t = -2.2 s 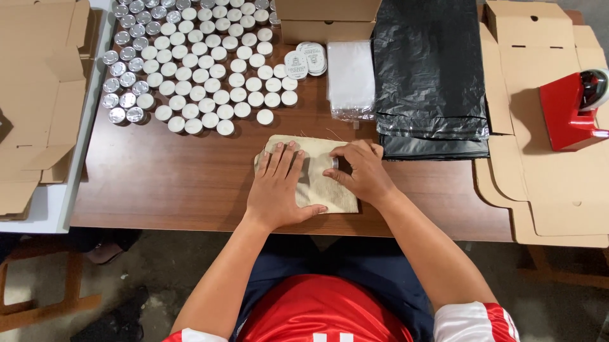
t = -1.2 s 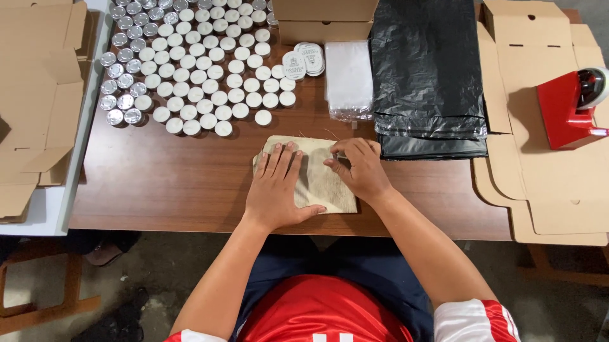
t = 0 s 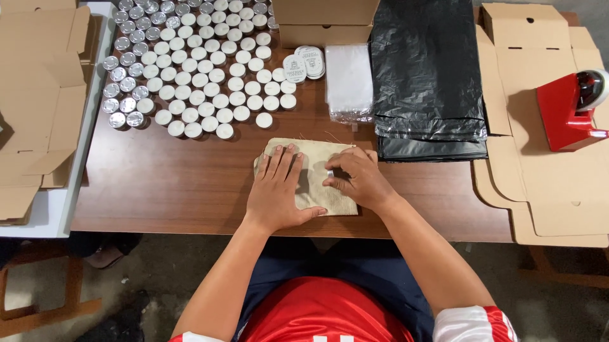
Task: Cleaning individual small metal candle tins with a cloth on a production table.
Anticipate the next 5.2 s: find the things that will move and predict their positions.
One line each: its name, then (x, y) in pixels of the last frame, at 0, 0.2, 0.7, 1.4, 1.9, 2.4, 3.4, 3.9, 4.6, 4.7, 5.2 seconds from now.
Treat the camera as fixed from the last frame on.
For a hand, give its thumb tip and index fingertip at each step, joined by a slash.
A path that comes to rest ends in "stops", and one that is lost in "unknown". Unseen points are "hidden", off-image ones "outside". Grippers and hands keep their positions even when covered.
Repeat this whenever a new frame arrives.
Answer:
white tealight candle in metal tin: (330, 175) (333, 192) (465, 172) stops
white tealight candle in metal tin: (264, 121) (264, 121) (264, 121) (264, 121) (271, 128) (319, 179) (327, 179) (339, 158) (323, 170) stops
right hand: (324, 183)/(327, 168) (324, 209)/(328, 182) (446, 173)/(471, 159) (303, 142)/(296, 127) (274, 135)/(272, 122) (317, 189)/(308, 171) (317, 186)/(318, 173) (332, 165)/(333, 148) (321, 178)/(319, 166) (325, 170)/(320, 163) (318, 179)/(321, 165)

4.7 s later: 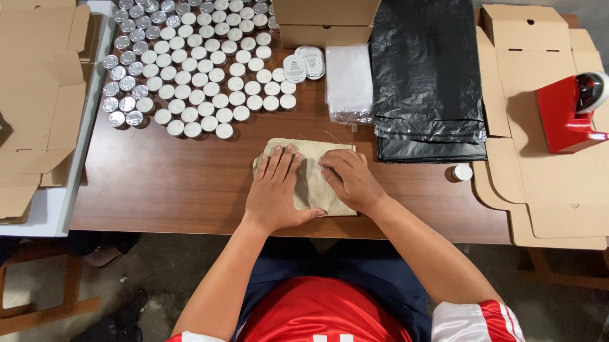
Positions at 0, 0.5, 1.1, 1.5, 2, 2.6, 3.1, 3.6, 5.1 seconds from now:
right hand: (325, 171)/(320, 164) (318, 180)/(321, 165) (317, 181)/(321, 163) (318, 173)/(323, 160) (317, 175)/(322, 161) (315, 182)/(320, 159) (318, 177)/(321, 160) (322, 181)/(317, 168) (322, 189)/(320, 162)

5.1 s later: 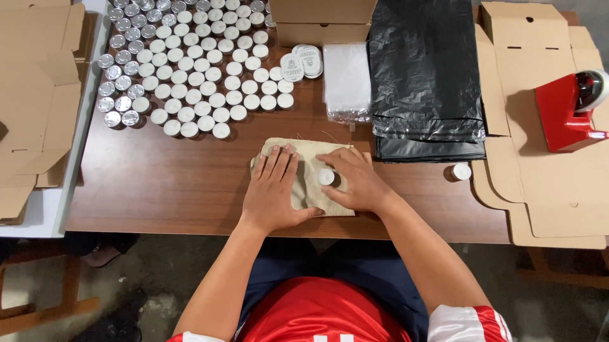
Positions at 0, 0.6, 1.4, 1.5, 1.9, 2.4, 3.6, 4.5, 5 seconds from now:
white tealight candle in metal tin: (326, 177) (325, 178) (325, 177) (325, 178) (325, 171) (327, 174) (337, 160) (319, 179) (324, 173)
right hand: (320, 189)/(318, 161) (324, 188)/(318, 172) (314, 185)/(325, 171) (315, 190)/(321, 168) (321, 178)/(322, 164) (322, 181)/(324, 167) (333, 166)/(334, 153) (320, 188)/(319, 170) (324, 182)/(324, 165)

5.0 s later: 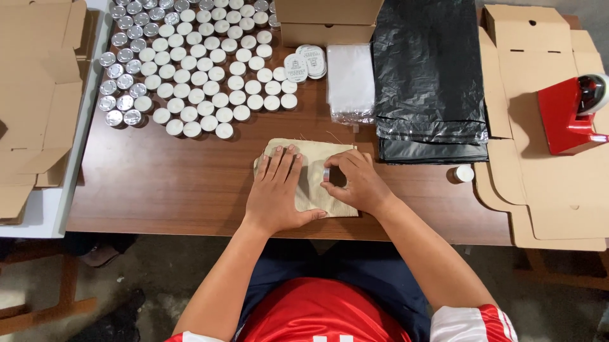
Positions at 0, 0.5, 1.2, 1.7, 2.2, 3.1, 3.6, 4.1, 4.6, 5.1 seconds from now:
white tealight candle in metal tin: (326, 175) (329, 164) (329, 174) (329, 164) (331, 160) (331, 160) (329, 167) (330, 165) (330, 165) (333, 158)
right hand: (326, 184)/(326, 167) (325, 168)/(329, 160) (323, 182)/(326, 167) (323, 173)/(329, 155) (325, 165)/(326, 155) (327, 165)/(329, 155) (323, 176)/(327, 162) (322, 176)/(328, 158) (323, 174)/(327, 156) (327, 164)/(333, 151)

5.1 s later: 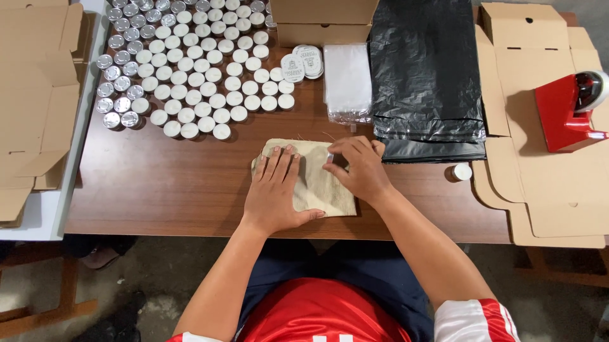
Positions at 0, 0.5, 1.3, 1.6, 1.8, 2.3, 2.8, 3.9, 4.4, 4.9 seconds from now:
white tealight candle in metal tin: (330, 158) (326, 160) (325, 172) (325, 173) (326, 174) (332, 175) (347, 188) (348, 196) (346, 195) (392, 193)
right hand: (324, 164)/(331, 151) (320, 166)/(326, 154) (315, 182)/(314, 161) (320, 182)/(319, 167) (325, 183)/(319, 170) (325, 182)/(327, 168) (343, 196)/(339, 184) (349, 205)/(342, 184) (342, 201)/(338, 189) (406, 195)/(384, 178)

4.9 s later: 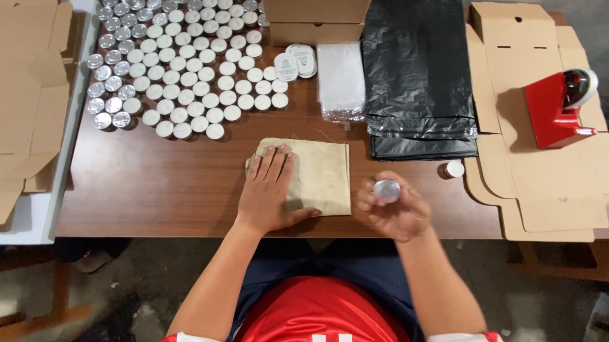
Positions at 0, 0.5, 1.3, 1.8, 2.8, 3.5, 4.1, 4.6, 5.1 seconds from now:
white tealight candle in metal tin: (386, 190) (331, 175) (328, 178) (330, 183) (327, 178) stops
right hand: (400, 192)/(379, 175) (326, 184)/(323, 166) (318, 185)/(327, 170) (319, 190)/(330, 175) (326, 189)/(326, 169) (323, 182)/(326, 171) (323, 178)/(326, 161) (326, 174)/(324, 167) (323, 181)/(325, 165)

